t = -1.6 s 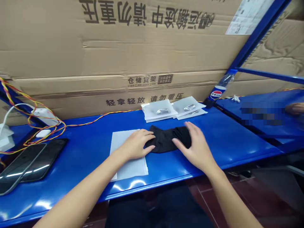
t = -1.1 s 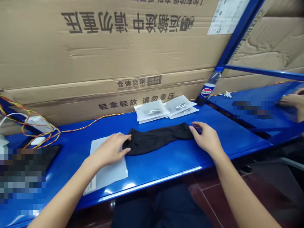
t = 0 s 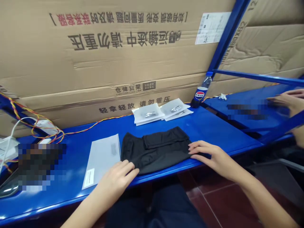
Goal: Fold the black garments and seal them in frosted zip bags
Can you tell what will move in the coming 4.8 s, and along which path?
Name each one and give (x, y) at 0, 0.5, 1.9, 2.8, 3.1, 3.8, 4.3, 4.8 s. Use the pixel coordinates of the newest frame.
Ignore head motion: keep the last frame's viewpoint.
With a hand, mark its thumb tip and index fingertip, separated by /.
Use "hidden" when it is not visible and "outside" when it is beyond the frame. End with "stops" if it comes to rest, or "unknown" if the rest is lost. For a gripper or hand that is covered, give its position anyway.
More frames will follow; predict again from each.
black garment: (156, 151) (162, 153) (149, 152) (150, 152) (147, 143) (147, 147) (131, 158) (145, 150)
left hand: (133, 171)/(138, 172) (146, 152)/(147, 147) (137, 129)/(134, 129) (122, 160)/(122, 162) (125, 140)/(124, 140) (128, 148)/(129, 146) (126, 144)/(128, 147) (126, 143)/(128, 147)
right hand: (191, 157)/(189, 158) (183, 142)/(177, 136) (162, 122)/(164, 121) (188, 149)/(185, 146) (169, 129)/(170, 129) (170, 127)/(171, 128) (140, 140)/(143, 138) (153, 136)/(161, 136)

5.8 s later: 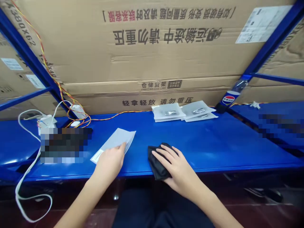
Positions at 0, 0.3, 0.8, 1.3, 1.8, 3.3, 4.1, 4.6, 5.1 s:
black garment: (159, 160) (193, 156) (159, 164) hidden hidden hidden hidden hidden hidden
frosted zip bag: (115, 143) (135, 143) (160, 141) (153, 143) (156, 154) (139, 117) stops
left hand: (121, 151)/(127, 145) (129, 156)/(141, 151) (150, 163)/(165, 148) (148, 162)/(171, 149) (137, 175)/(145, 174) (133, 154)/(132, 147) (150, 156)/(150, 145) stops
right hand: (162, 174)/(152, 153) (195, 154)/(190, 141) (163, 169)/(152, 161) unknown

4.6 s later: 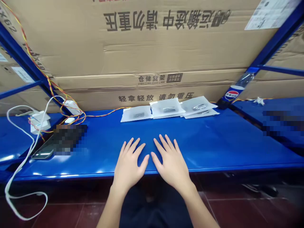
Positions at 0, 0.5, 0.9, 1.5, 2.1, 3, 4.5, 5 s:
left hand: (146, 155)/(145, 144) (147, 155)/(145, 144) (146, 155)/(145, 144) (146, 155)/(145, 144) (146, 155)/(145, 144) (146, 155)/(146, 144) (146, 154)/(145, 144) (133, 120)/(132, 120)

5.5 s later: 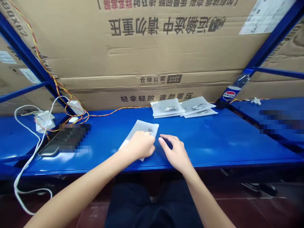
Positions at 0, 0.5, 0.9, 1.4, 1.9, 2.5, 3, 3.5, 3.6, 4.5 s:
black garment: hidden hidden hidden hidden hidden (164, 144) (174, 140) (170, 140) (169, 139) (176, 148)
frosted zip bag: (142, 134) (144, 142) (143, 144) (133, 137) (136, 142) (124, 144) (108, 135) stops
left hand: (150, 145)/(148, 146) (146, 116)/(144, 121) (147, 119)/(143, 126) (139, 114)/(134, 120) (143, 116)/(139, 123) (124, 118)/(122, 123) (165, 141)/(166, 138) (160, 146)/(160, 137) (153, 144)/(153, 134) (151, 154)/(152, 155)
right hand: (158, 139)/(157, 138) (146, 123)/(150, 125) (143, 118)/(149, 125) (141, 143)/(148, 148) (135, 134)/(144, 136) (167, 139)/(178, 131) (179, 132)/(181, 132) (183, 139)/(183, 133) (192, 134)/(192, 130) (218, 153)/(213, 153)

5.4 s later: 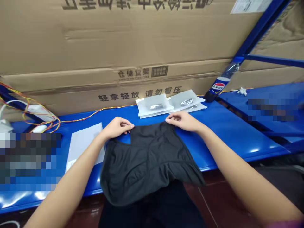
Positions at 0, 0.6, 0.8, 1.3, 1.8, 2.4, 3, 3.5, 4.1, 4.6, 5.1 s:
black garment: (150, 161) (151, 160) (150, 157) (156, 164) (150, 148) (151, 151) (159, 150) (146, 158) (182, 165) (134, 187) (136, 165)
frosted zip bag: (85, 146) (85, 146) (85, 146) (85, 146) (85, 146) (85, 146) (85, 146) (85, 146) (102, 146) (142, 146) (133, 147)
left hand: (137, 126)/(133, 130) (137, 127)/(133, 127) (135, 133)/(132, 132) (115, 192)/(125, 189) (117, 147)/(122, 143) (127, 172)/(131, 172) (125, 176)/(129, 173) (115, 165)/(118, 164) (102, 159)/(114, 148) (134, 172)/(147, 154) (130, 174)/(149, 154)
right hand: (165, 120)/(166, 122) (167, 120)/(168, 119) (178, 126)/(176, 124) (205, 172)/(195, 169) (175, 140)/(177, 136) (167, 129)/(172, 125) (173, 141)/(180, 143) (141, 168)/(139, 156) (184, 164)/(179, 145) (147, 189)/(127, 184) (139, 153)/(130, 151)

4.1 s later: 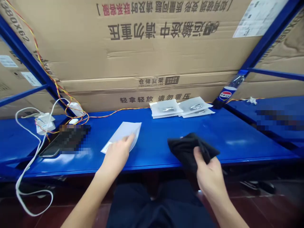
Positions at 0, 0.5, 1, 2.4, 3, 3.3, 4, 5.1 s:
black garment: (191, 152) (156, 157) (151, 153) hidden hidden hidden hidden hidden
frosted zip bag: (123, 136) (159, 136) (151, 137) (150, 143) (131, 111) (136, 111) stops
frosted zip bag: (166, 108) (166, 108) (166, 108) (166, 108) (166, 108) (165, 105) (162, 98) (136, 142)
left hand: (125, 144)/(133, 139) (152, 154)/(163, 140) (149, 155)/(165, 139) (126, 160)/(132, 162) (125, 148)/(125, 145) (126, 148)/(127, 148) (126, 146)/(127, 146) (138, 115)/(137, 120)
right hand: (193, 150)/(189, 137) (164, 162)/(152, 152) (154, 144)/(146, 142) (180, 144)/(171, 141) (140, 119)/(134, 111) unknown

